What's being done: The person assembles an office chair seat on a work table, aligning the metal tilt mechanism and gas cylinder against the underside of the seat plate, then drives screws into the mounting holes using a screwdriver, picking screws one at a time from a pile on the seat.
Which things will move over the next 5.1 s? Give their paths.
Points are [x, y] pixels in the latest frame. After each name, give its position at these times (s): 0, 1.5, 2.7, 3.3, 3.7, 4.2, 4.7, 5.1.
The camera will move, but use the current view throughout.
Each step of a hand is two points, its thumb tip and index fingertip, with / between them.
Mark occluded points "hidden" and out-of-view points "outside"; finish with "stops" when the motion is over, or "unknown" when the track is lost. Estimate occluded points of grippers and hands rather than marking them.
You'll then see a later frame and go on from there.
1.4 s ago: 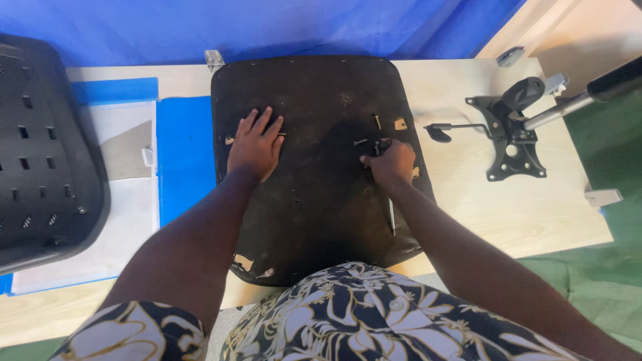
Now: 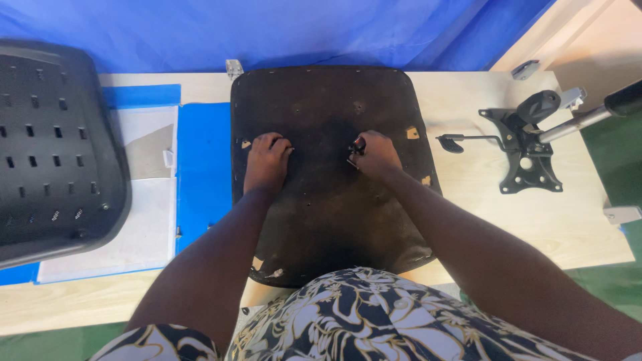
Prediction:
screwdriver with dark red handle: [359, 146] [361, 201] [378, 194] [345, 212] [309, 203] stops
chair base with gas cylinder and tilt mechanism: [607, 108] [607, 108] [607, 108] [607, 108] [590, 120] [582, 129] [583, 167] [618, 142]
pile of metal screws: [291, 149] hidden [268, 151] [249, 156] stops
left hand: [290, 150]/[288, 146] [325, 167]/[320, 152] [273, 144]/[263, 128] [359, 186]/[355, 161] [366, 174]/[358, 151] [461, 183]/[464, 163] [453, 214]/[464, 186] [448, 202]/[464, 164]
right hand: [351, 158]/[360, 147] [351, 169]/[353, 163] [365, 169]/[368, 163] [453, 136]/[491, 134] [559, 121]/[572, 117] [530, 146]/[525, 154] [528, 167]/[528, 172] [568, 150]/[573, 157]

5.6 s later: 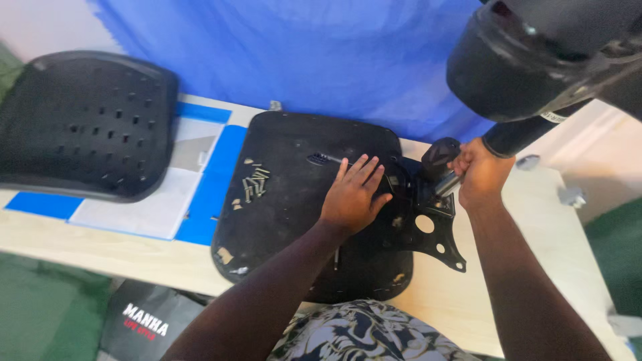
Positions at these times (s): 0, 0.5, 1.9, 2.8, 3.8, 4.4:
screwdriver with dark red handle: [337, 253] [337, 253] [375, 260] [355, 276] [399, 231] [403, 229]
chair base with gas cylinder and tilt mechanism: [496, 143] [423, 121] [412, 127] [408, 137] [394, 145] [394, 143]
left hand: [388, 197]/[380, 167] [335, 194]/[335, 177] [363, 309]/[348, 292] [318, 280]/[307, 300] [332, 240]/[330, 214] [331, 236]/[330, 213]
right hand: [468, 144]/[473, 154] [402, 124]/[407, 128] [391, 130]/[395, 134] [387, 136]/[388, 140] [377, 241]/[394, 233] [376, 242]/[391, 234]

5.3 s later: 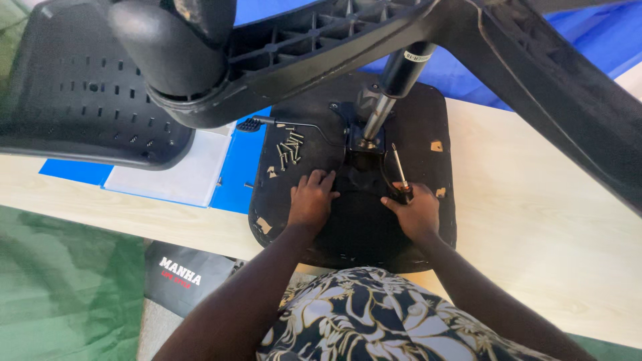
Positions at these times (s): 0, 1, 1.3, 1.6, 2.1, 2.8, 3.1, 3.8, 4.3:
screwdriver with dark red handle: [403, 183] [423, 179] [420, 180] [419, 181] [423, 181] [420, 180] [422, 181] [377, 182] [367, 181]
single metal screw: hidden hidden hidden hidden [286, 156] [283, 156] [281, 168] [327, 178] [328, 180]
left hand: [336, 195]/[333, 172] [322, 188]/[324, 173] [322, 188]/[323, 174] [321, 188]/[322, 175] [313, 185]/[313, 168] [289, 161]/[274, 156] [284, 168]/[281, 165] [330, 175]/[324, 176] [332, 177]/[324, 178]
right hand: [384, 201]/[397, 187] [410, 197]/[404, 189] [409, 198]/[402, 189] [407, 199]/[399, 190] [406, 197]/[401, 190] [406, 196]/[401, 189] [407, 196]/[402, 190] [362, 195]/[361, 192] [355, 199]/[356, 194]

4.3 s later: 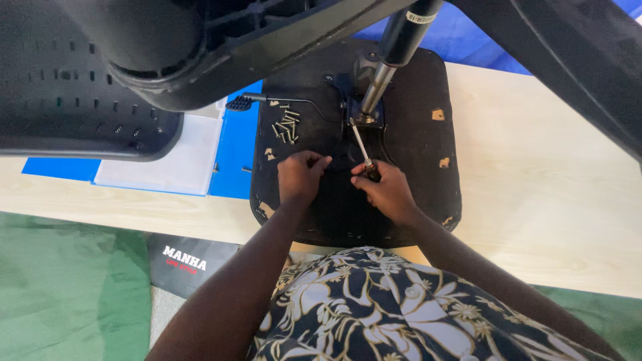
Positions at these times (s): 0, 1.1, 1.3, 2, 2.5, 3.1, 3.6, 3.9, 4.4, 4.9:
screwdriver with dark red handle: [367, 161] [376, 138] [357, 138] [352, 134] [349, 133] [348, 135] [346, 136] [339, 136] [333, 135] [337, 131]
right hand: [355, 181]/[356, 176] [380, 134]/[389, 107] [361, 133]/[367, 98] [352, 128]/[360, 86] [348, 131]/[356, 87] [348, 133]/[356, 91] [349, 127]/[346, 88] [347, 129]/[339, 101] [338, 124]/[330, 100] [339, 120]/[330, 94]

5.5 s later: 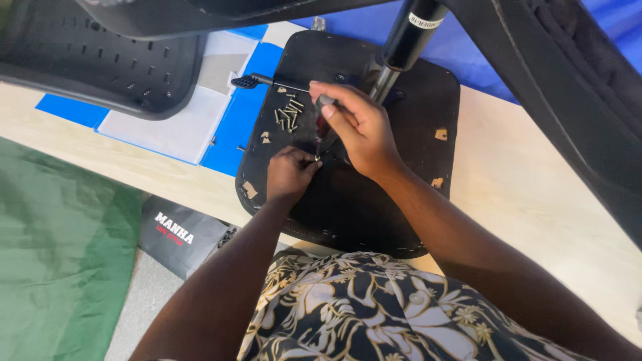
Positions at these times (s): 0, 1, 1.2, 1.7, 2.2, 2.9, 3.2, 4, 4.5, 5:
right hand: [328, 111]/[317, 84] [331, 105]/[328, 81] [331, 107]/[323, 79] [323, 111]/[321, 88] [326, 107]/[321, 88] [327, 113]/[319, 91] [332, 112]/[323, 88] [332, 115]/[323, 96] stops

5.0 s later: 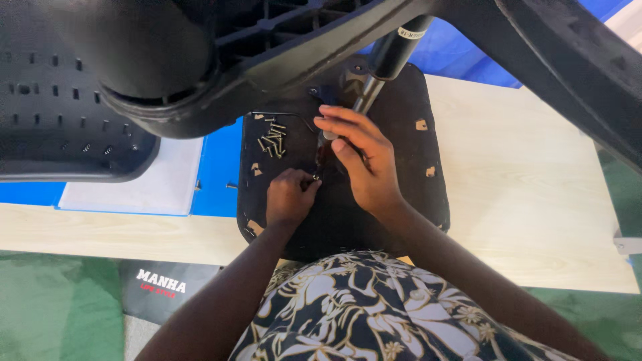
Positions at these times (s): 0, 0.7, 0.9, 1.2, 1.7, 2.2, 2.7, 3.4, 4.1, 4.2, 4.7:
screwdriver with dark red handle: [322, 150] [323, 153] [323, 153] [324, 153] [325, 154] [325, 152] [323, 149] [325, 150] [327, 149] [326, 148] [337, 145]
right hand: [334, 145]/[322, 125] [329, 146]/[322, 122] [334, 144]/[326, 123] [328, 144]/[324, 120] [327, 140]/[323, 117] [327, 141]/[323, 115] [331, 139]/[325, 115] [331, 140]/[323, 116] [336, 139]/[327, 116] [331, 140]/[326, 118] [337, 138]/[332, 112]

